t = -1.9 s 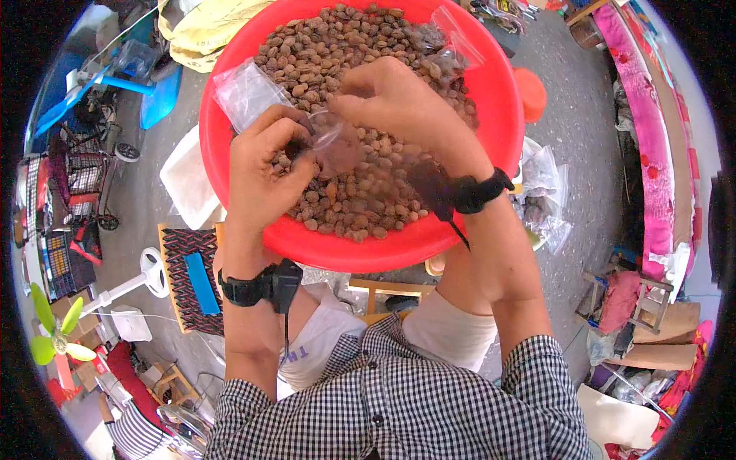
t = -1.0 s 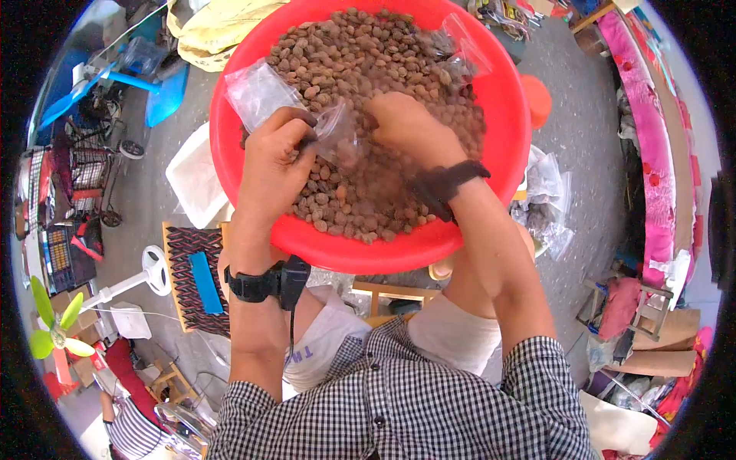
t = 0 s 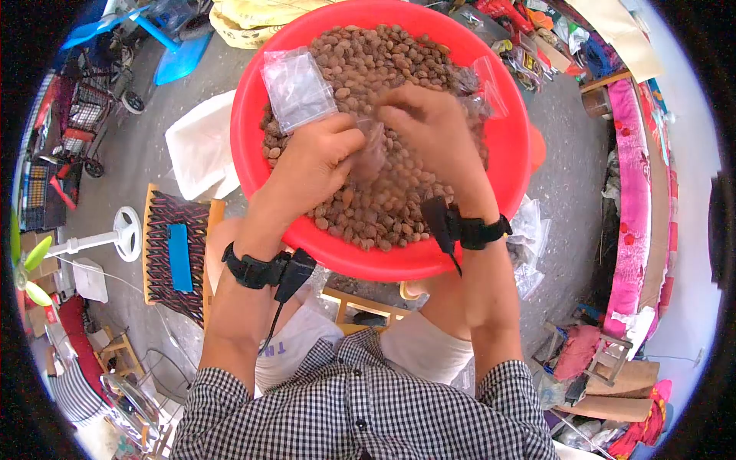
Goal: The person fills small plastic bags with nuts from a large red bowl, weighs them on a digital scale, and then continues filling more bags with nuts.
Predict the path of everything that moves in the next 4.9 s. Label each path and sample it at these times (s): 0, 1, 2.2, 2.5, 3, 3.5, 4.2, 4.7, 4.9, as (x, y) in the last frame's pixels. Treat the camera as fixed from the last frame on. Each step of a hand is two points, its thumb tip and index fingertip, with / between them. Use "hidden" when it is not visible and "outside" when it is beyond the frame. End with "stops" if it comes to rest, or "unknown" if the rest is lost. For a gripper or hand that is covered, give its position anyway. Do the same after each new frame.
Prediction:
small clear zip bag of nuts: (367, 149) (399, 188) (513, 186) stops
left hand: (350, 158)/(354, 145) (388, 202)/(402, 180) (401, 174)/(412, 141) (400, 172)/(413, 146) (397, 169)/(405, 148) (400, 168)/(411, 149) (384, 161)/(397, 143) (373, 159)/(388, 138) (367, 158)/(384, 139)
right hand: (385, 112)/(385, 107) (413, 201)/(426, 193) (533, 184)/(526, 184) (541, 195)/(534, 195) (541, 199)/(534, 201) (538, 187)/(530, 194) stops

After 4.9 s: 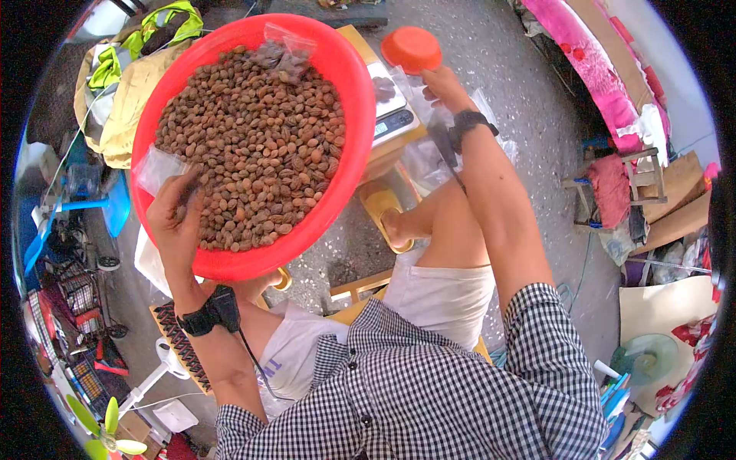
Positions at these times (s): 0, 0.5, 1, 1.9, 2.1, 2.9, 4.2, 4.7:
left hand: (198, 192)/(196, 171) (195, 196)/(189, 178) (194, 197)/(190, 179) (223, 180)/(219, 163) (228, 177)/(225, 161) stops
right hand: (419, 73)/(423, 83) (398, 40)/(395, 45) (322, 136)/(310, 132) (310, 147)/(299, 136) (302, 142)/(299, 132) (381, 81)/(383, 79) (421, 58)/(418, 56) (391, 73)/(387, 67)

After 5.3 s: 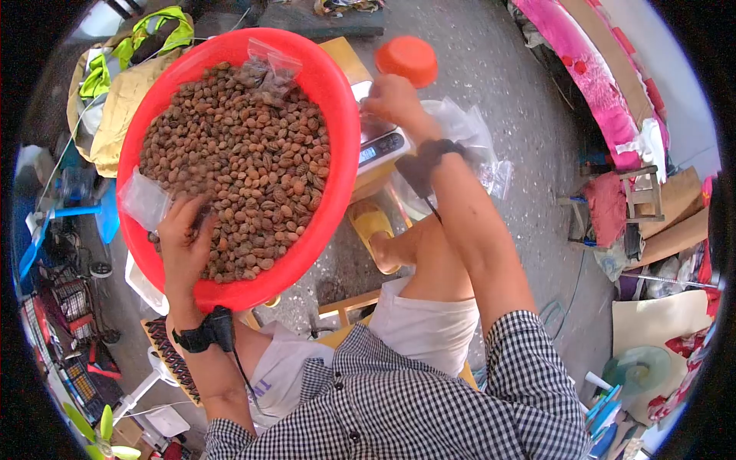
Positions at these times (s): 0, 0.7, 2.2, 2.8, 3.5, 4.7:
small clear zip bag of nuts: (371, 121) (384, 106) (159, 261) (172, 224) hidden hidden
stack of empty clear zip bags: (145, 200) (145, 200) (145, 200) (145, 200) (141, 204) (134, 213)
left hand: (210, 217)/(204, 198) (206, 223)/(198, 205) (207, 235)/(200, 224) (178, 231)/(160, 203) (148, 239)/(132, 228) (160, 229)/(156, 226)
right hand: (369, 102)/(374, 97) (390, 90)/(394, 91) (195, 215)/(188, 208) (217, 169)/(228, 167) (291, 52)/(302, 42) (178, 195)/(185, 183)

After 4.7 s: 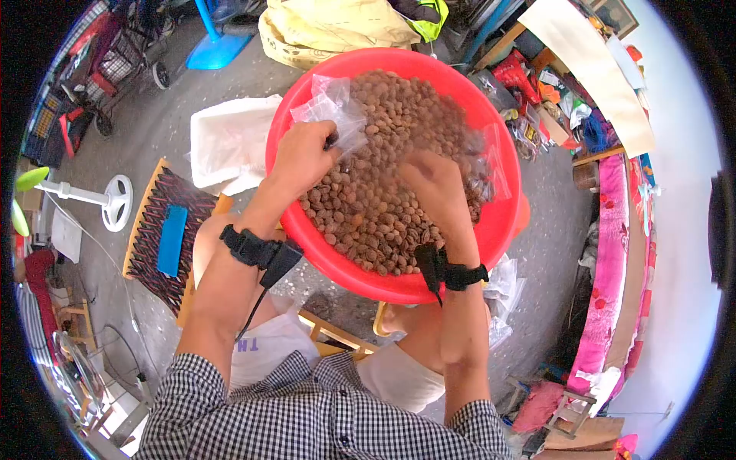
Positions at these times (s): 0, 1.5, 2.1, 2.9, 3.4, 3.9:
small clear zip bag: (345, 129) (405, 166) (413, 173) (412, 178) (413, 180) (421, 171)
stack of empty clear zip bags: (325, 109) (335, 122) stops
left hand: (334, 151)/(328, 142) (406, 183)/(407, 180) (419, 195)/(420, 184) (400, 164)/(400, 149) (400, 181)/(406, 162) (401, 180)/(408, 173)
right hand: (405, 167)/(407, 162) (426, 180)/(422, 190) (428, 186)/(422, 190) (433, 188)/(427, 195) (429, 187)/(437, 159) (416, 185)/(422, 175)

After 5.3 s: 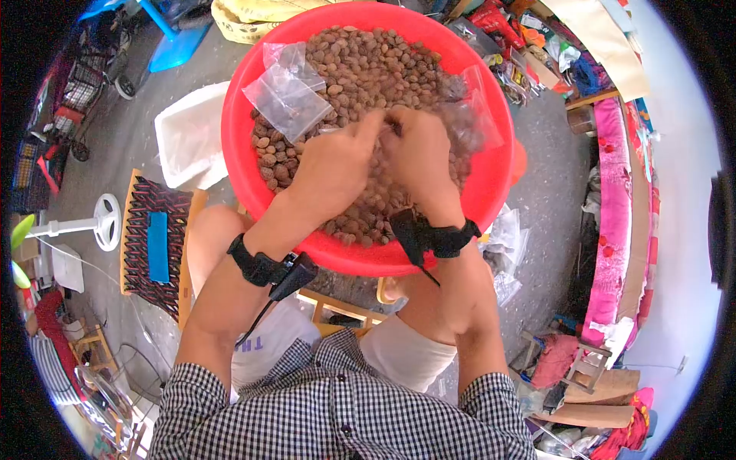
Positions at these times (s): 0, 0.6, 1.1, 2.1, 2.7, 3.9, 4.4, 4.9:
small clear zip bag: (381, 133) (379, 137) (390, 124) (375, 121) (376, 133) (393, 149) (398, 147) (392, 123)
left hand: (361, 149)/(374, 123) (359, 159)/(362, 153) (367, 142)/(372, 129) (356, 142)/(360, 130) (346, 150)/(350, 145) (371, 156)/(374, 152) (374, 157)/(382, 150) (362, 140)/(371, 132)
right hand: (383, 130)/(389, 123) (385, 131)/(390, 126) (428, 109)/(426, 98) (413, 133)/(414, 120) (403, 140)/(413, 120) (411, 136)/(403, 126) (420, 135)/(412, 119) (448, 126)/(438, 120)

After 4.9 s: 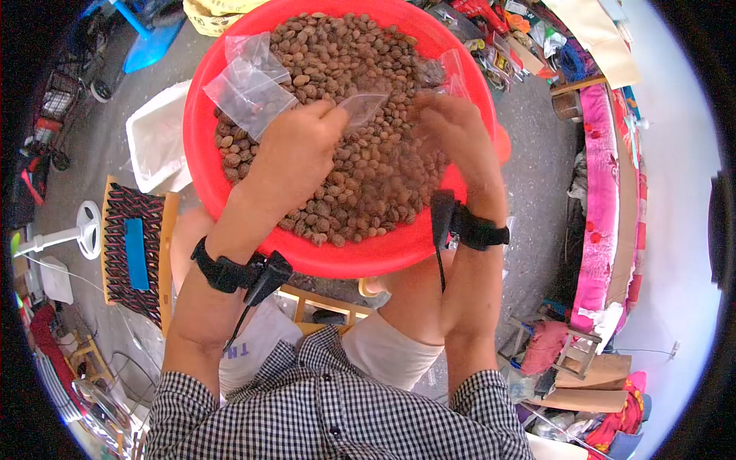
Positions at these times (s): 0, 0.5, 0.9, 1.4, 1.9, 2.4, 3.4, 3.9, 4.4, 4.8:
small clear zip bag: (360, 114) (354, 117) (353, 117) (353, 115) (349, 121) (346, 104) (342, 102) (343, 113) (348, 113) (349, 114)
left hand: (327, 135)/(336, 125) (318, 138)/(321, 131) (321, 138)/(323, 132) (319, 136)/(325, 126) (320, 133)/(333, 119) (328, 125)/(332, 105) (319, 125)/(321, 111) (314, 127)/(322, 109) (321, 129)/(335, 114) (326, 131)/(330, 123)
right hand: (423, 114)/(412, 108) (388, 163)/(384, 138) (389, 155)/(381, 138) (387, 143)/(387, 133) (373, 106)/(373, 93) (389, 123)/(390, 108) (360, 167)/(347, 145) (383, 116)/(383, 117) (360, 98)/(360, 94) (365, 104)/(366, 95)

